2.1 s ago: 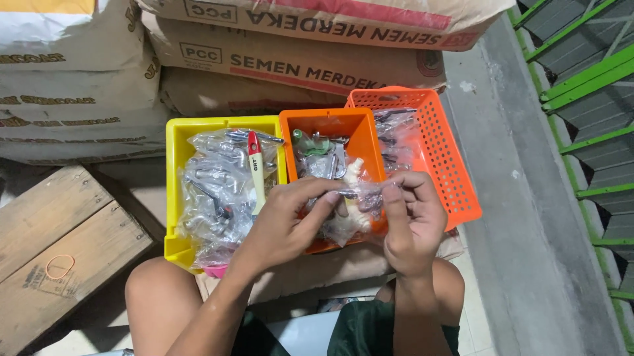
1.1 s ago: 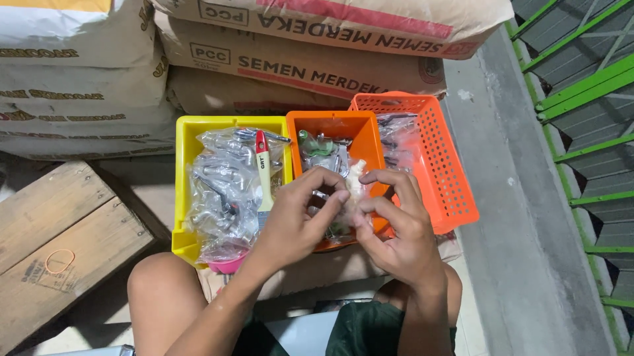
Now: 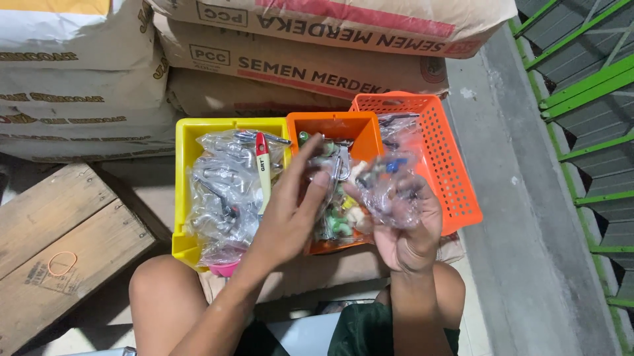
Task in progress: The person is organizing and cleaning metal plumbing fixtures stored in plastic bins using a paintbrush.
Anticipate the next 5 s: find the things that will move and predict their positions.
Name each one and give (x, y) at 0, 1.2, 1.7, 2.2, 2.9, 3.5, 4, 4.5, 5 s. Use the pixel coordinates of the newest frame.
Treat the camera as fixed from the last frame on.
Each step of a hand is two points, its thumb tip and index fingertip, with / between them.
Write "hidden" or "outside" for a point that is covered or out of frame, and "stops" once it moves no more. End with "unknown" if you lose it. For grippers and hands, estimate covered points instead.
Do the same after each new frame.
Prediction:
metal faucet with blue handle: (386, 183) (353, 191) (339, 197) (360, 194) (387, 189) (402, 190) (299, 160) (276, 148) (305, 171)
small clear plastic bag: (384, 193) (356, 183) (342, 185) (334, 204) (318, 161) (312, 152) stops
cream paintbrush with red tip: (266, 185) (266, 185) (266, 185) (266, 185) (266, 185) (266, 185) (266, 185) (271, 235) (272, 252)
left hand: (323, 174)/(320, 140) (336, 193)/(337, 188) (323, 186)/(324, 180) (318, 204)/(312, 194) (315, 175)/(284, 120) (343, 192)/(355, 178) (305, 176)/(310, 162) (264, 154)/(288, 147) (296, 194)/(299, 169)
right hand: (395, 205)/(399, 185) (372, 174)/(351, 166) (358, 177)/(335, 181) (353, 176)/(326, 180) (371, 170)/(380, 160) (418, 195)/(437, 149) (337, 192)/(357, 155) (272, 225)/(286, 228) (262, 221)/(281, 194)

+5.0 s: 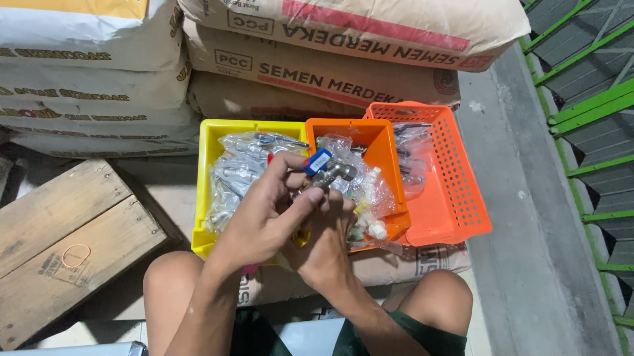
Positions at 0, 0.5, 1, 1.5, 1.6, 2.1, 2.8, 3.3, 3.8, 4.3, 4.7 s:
metal faucet with blue handle: (323, 174) (328, 208) (327, 201) (330, 185) (333, 184) (335, 185) (361, 194) (361, 213) (347, 170) (341, 174) (335, 167)
cream paintbrush with red tip: (287, 252) (392, 177) (470, 212) (435, 242) (439, 236) (442, 236) (409, 192) (412, 198) (460, 213) (438, 225) (441, 234)
left hand: (314, 196)/(316, 172) (323, 220)/(332, 197) (334, 221)/(334, 194) (341, 194)/(344, 177) (338, 191)/(341, 176) (344, 197)/(346, 175) (356, 209)/(360, 192) (347, 214)/(354, 194) (341, 187)/(333, 171) (339, 194)/(335, 172) (319, 173)/(326, 158)
right hand: (275, 222)/(295, 196) (373, 193)/(384, 163) (449, 218)/(447, 206) (401, 227)/(409, 205) (415, 221)/(429, 200) (416, 224)/(425, 198) (378, 195)/(374, 173) (379, 207)/(371, 185) (446, 207)/(440, 179) (417, 217)/(419, 190) (425, 235)/(418, 203)

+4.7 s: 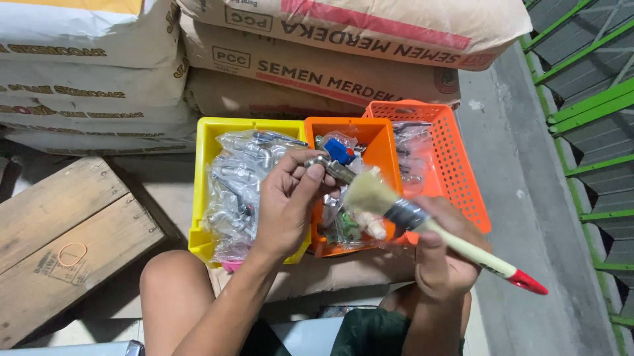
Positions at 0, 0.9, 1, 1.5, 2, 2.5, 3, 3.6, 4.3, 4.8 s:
metal faucet with blue handle: (334, 165) (336, 167) (336, 168) (330, 173) (348, 178) (343, 175) (332, 179) (317, 169) (338, 168) (338, 170)
cream paintbrush with red tip: (440, 233) (446, 239) (449, 245) (442, 260) (420, 255) (439, 231) (429, 225) (395, 228) (428, 222) (439, 239)
left hand: (317, 171)/(325, 156) (312, 167)/(327, 174) (312, 168)/(327, 174) (307, 166)/(322, 171) (323, 218)/(345, 140) (328, 197)/(342, 158) (338, 192)/(336, 167) (301, 138)/(320, 200) (328, 187)/(344, 171) (335, 189)/(334, 169)
right hand: (425, 234)/(418, 201) (418, 235)/(428, 206) (427, 241)/(437, 215) (412, 248)/(407, 219) (392, 249)/(389, 220) (419, 218)/(428, 188) (407, 216)/(416, 186) (368, 220)/(367, 194) (402, 212)/(399, 182) (421, 239)/(418, 206)

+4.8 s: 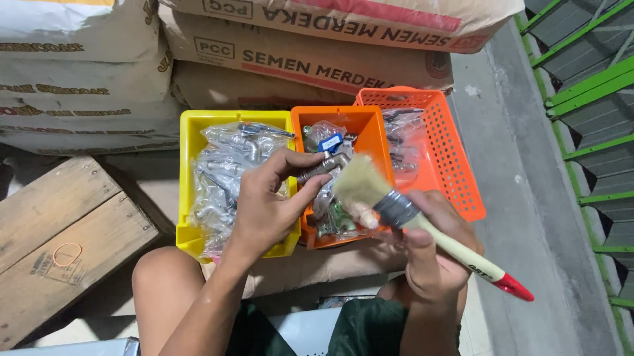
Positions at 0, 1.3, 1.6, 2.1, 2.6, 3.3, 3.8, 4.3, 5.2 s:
metal faucet with blue handle: (326, 162) (325, 177) (337, 124) (335, 164) (324, 152) (316, 155) (327, 163) (341, 178) (330, 171)
cream paintbrush with red tip: (429, 229) (415, 182) (434, 147) (477, 193) (439, 181) (449, 180) (455, 197) (399, 189) (372, 190)
left hand: (323, 182)/(321, 161) (316, 156)/(340, 183) (330, 143)/(337, 150) (309, 161)/(333, 195) (305, 152)/(340, 147) (315, 156)/(315, 154) (328, 169)/(329, 165) (354, 188)/(346, 161) (311, 154)/(345, 153)
right hand: (411, 231)/(408, 196) (412, 181)/(390, 133) (413, 148)/(421, 117) (443, 183)/(431, 152) (401, 175)/(393, 148) (407, 169)/(407, 144) (410, 180)/(412, 152) (374, 175)/(377, 140) (351, 185)/(360, 157)

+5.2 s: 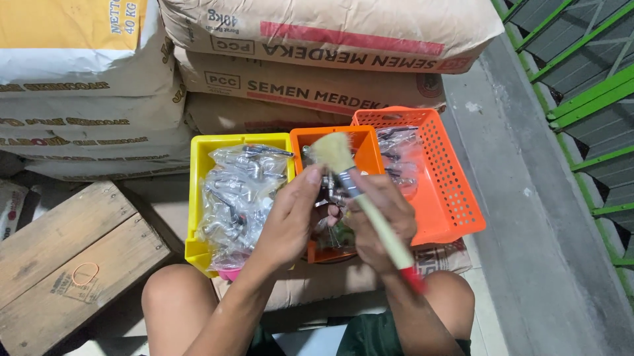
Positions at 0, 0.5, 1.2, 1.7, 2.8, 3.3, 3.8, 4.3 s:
metal faucet with blue handle: (328, 190) (332, 203) (332, 195) (317, 187) (336, 207) (348, 202) (345, 196) (343, 218)
cream paintbrush with red tip: (366, 206) (438, 208) (422, 214) (438, 204) (484, 204) (418, 201) (419, 219) (427, 206)
left hand: (309, 174)/(342, 172) (322, 182)/(349, 183) (332, 210)/(327, 183) (328, 195)/(334, 175) (326, 222)/(346, 197) (348, 216)/(345, 207) (345, 204)/(343, 200) (350, 227)/(352, 211)
right hand: (346, 202)/(352, 176) (394, 193)/(394, 183) (395, 199)/(393, 160) (415, 202)/(400, 171) (457, 198)/(431, 192) (352, 220)/(359, 199) (347, 207)/(357, 197) (365, 209)/(364, 213)

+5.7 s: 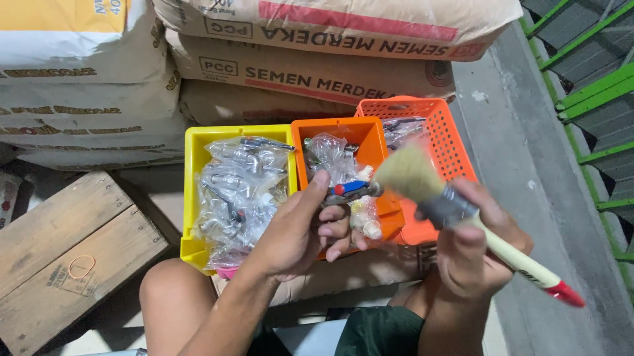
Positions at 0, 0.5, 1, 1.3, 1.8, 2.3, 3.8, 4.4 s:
metal faucet with blue handle: (350, 192) (347, 175) (319, 162) (327, 167) (330, 181) (323, 176) (338, 187) (332, 184)
cream paintbrush with red tip: (475, 227) (452, 214) (399, 164) (420, 175) (445, 192) (435, 211) (465, 217) (446, 227)
left hand: (317, 173)/(320, 214) (338, 189)/(345, 207) (311, 174)/(330, 161) (323, 178)/(342, 160) (319, 174)/(344, 187) (316, 180)/(352, 166) (339, 199)/(357, 182) (310, 175)/(335, 206)
right hand: (467, 231)/(461, 187) (423, 200)/(431, 161) (420, 154)/(385, 157) (409, 167)/(382, 148) (412, 187)/(403, 161) (390, 202)/(384, 178) (423, 204)/(423, 174) (409, 220)/(409, 187)

